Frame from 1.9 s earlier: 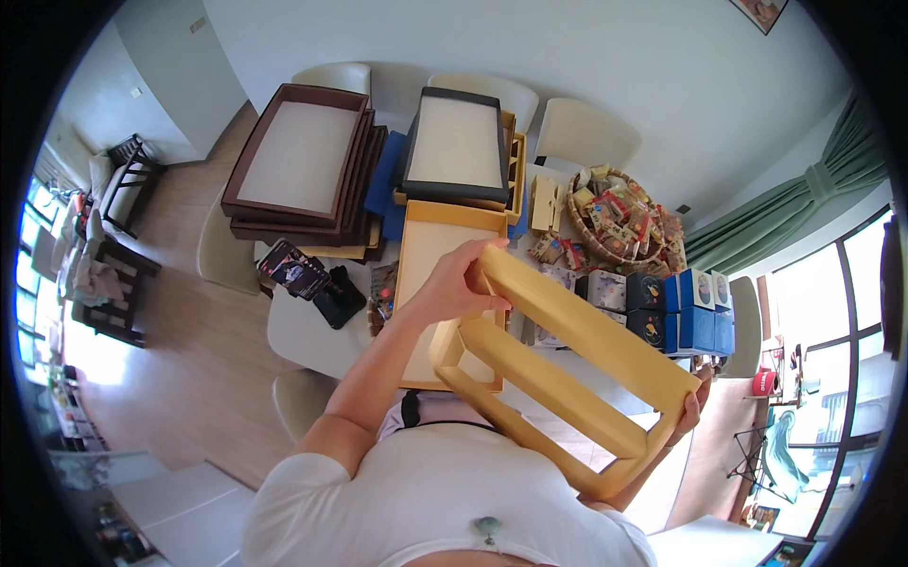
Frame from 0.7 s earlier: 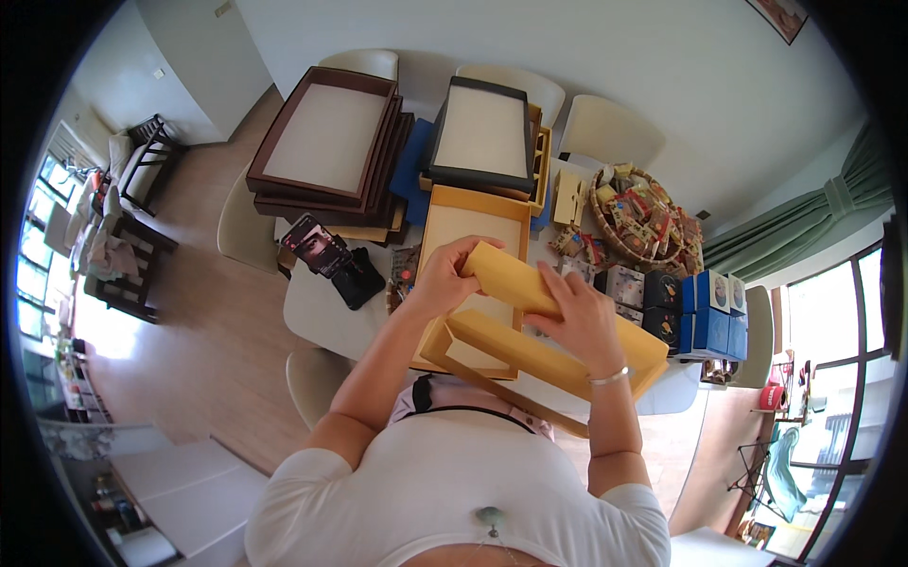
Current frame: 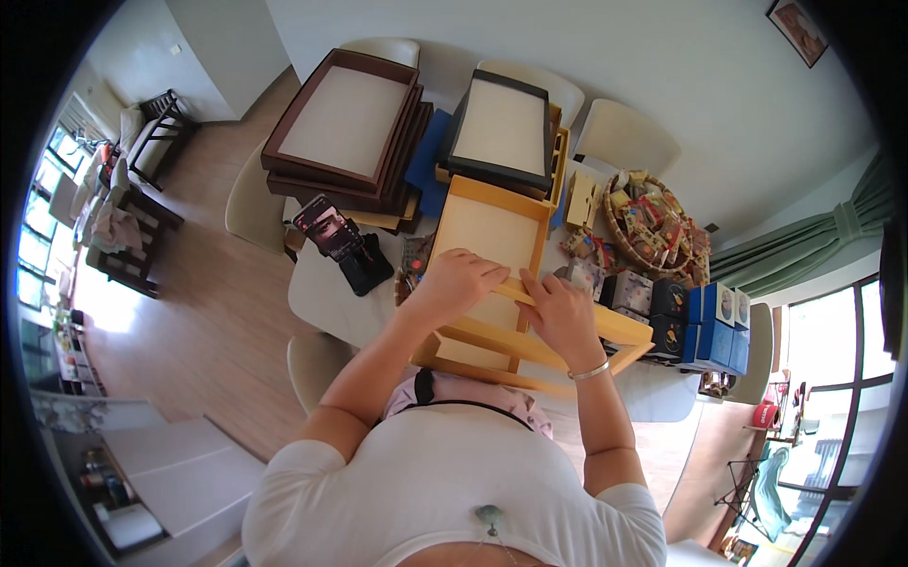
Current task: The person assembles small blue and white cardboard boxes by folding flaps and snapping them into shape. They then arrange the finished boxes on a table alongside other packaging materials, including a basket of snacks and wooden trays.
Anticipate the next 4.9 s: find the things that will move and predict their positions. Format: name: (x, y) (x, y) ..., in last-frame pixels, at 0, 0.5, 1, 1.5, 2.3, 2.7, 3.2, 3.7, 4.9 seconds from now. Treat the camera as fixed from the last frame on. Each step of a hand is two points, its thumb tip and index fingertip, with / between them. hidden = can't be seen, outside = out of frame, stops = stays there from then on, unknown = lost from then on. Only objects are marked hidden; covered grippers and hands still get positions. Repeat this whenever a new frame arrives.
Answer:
gold cardboard divider insert: (522, 343) (523, 340) (529, 340) (548, 338) (557, 302) (549, 306) (536, 303) (542, 304) (525, 322)
left hand: (488, 293)/(503, 271) (493, 286)/(509, 268) (526, 300)/(541, 280) (560, 300)/(585, 260) (517, 260)/(513, 241) (520, 246)/(487, 184) (492, 213)/(502, 190) (506, 214)/(510, 191) (476, 256)/(476, 210)
right hand: (521, 306)/(527, 274) (535, 300)/(533, 271) (568, 304)/(565, 280) (647, 279)/(649, 257) (568, 232)/(595, 186) (533, 219)/(548, 197) (570, 242)/(587, 207) (601, 244)/(600, 218) (522, 277)/(542, 236)

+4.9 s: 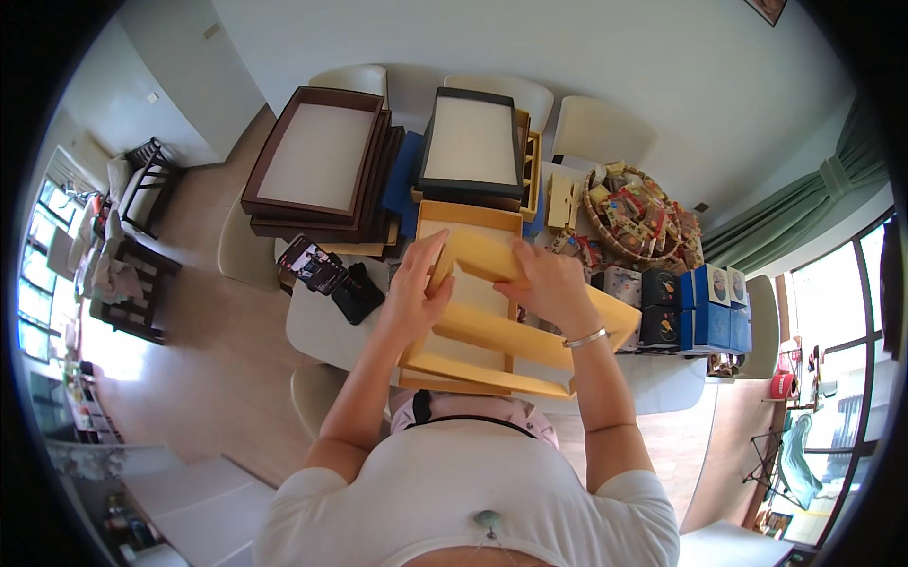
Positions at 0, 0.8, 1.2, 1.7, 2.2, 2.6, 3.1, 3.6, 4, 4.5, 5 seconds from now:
gold cardboard divider insert: (508, 333) (497, 354) (491, 347) (491, 343) (557, 283) (542, 294) (522, 297) (503, 288) (521, 249) (502, 292) (503, 292)
left hand: (451, 275)/(443, 231) (453, 305)/(457, 278) (456, 303)/(460, 282) (477, 299)/(491, 280) (493, 240)/(506, 202) (492, 260)/(481, 222) (481, 223)/(462, 175) (454, 177)/(469, 164) (420, 173)/(427, 157) (431, 222)/(427, 212) (498, 224)/(499, 206)
right hand: (500, 289)/(515, 246) (481, 308)/(484, 285) (530, 303)/(542, 294) (554, 302)/(561, 289) (646, 260)/(689, 228) (585, 234)/(622, 204) (518, 190)/(548, 187) (580, 223)/(579, 196) (540, 229)/(576, 195) (470, 249)/(508, 210) (464, 252)/(491, 231)

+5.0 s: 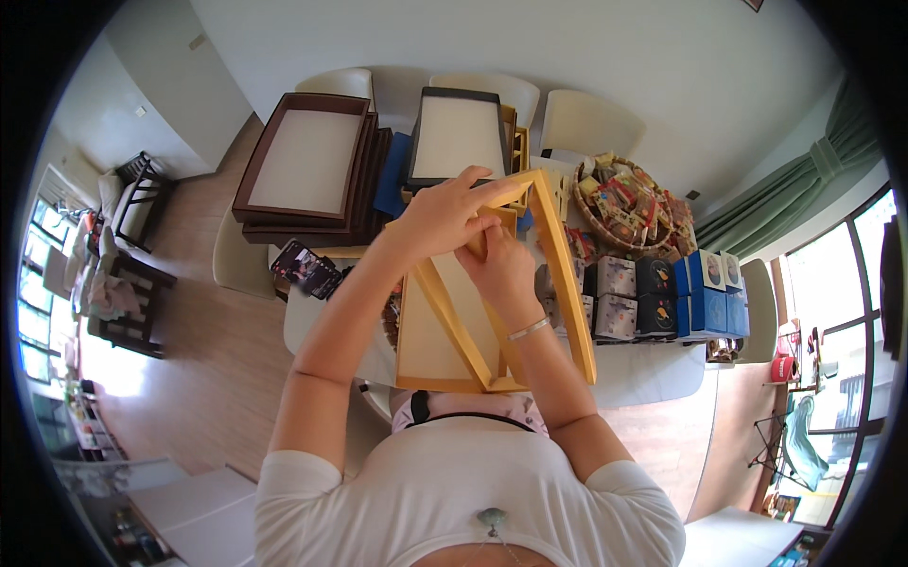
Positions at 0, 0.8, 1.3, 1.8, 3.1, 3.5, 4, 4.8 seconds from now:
gold cardboard divider insert: (497, 286) (493, 278) (495, 278) (494, 261) (461, 312) (460, 304) (457, 304) (457, 297)
left hand: (488, 219)/(488, 201) (468, 230)/(474, 221) (467, 225)/(473, 213) (454, 190)/(463, 183) (420, 293)/(408, 281) (415, 290)/(404, 267) (421, 290)/(408, 260) (414, 380)/(398, 341)
right hand: (456, 248)/(482, 226) (479, 268)/(494, 271) (502, 334)/(512, 318) (558, 300)/(575, 285) (505, 320)/(513, 333) (506, 313)/(517, 323) (503, 309)/(516, 309) (497, 390)/(497, 374)

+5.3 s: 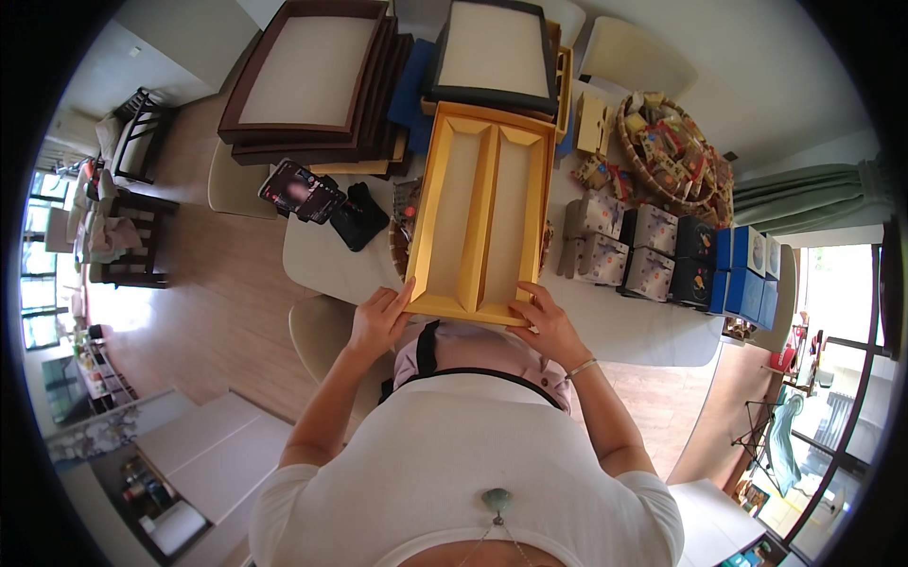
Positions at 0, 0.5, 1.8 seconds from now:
left hand: (409, 311)/(416, 280) (411, 313)/(427, 295) (424, 301)/(414, 256)
right hand: (511, 329)/(513, 307) (513, 329)/(506, 312) (515, 316)/(539, 273)

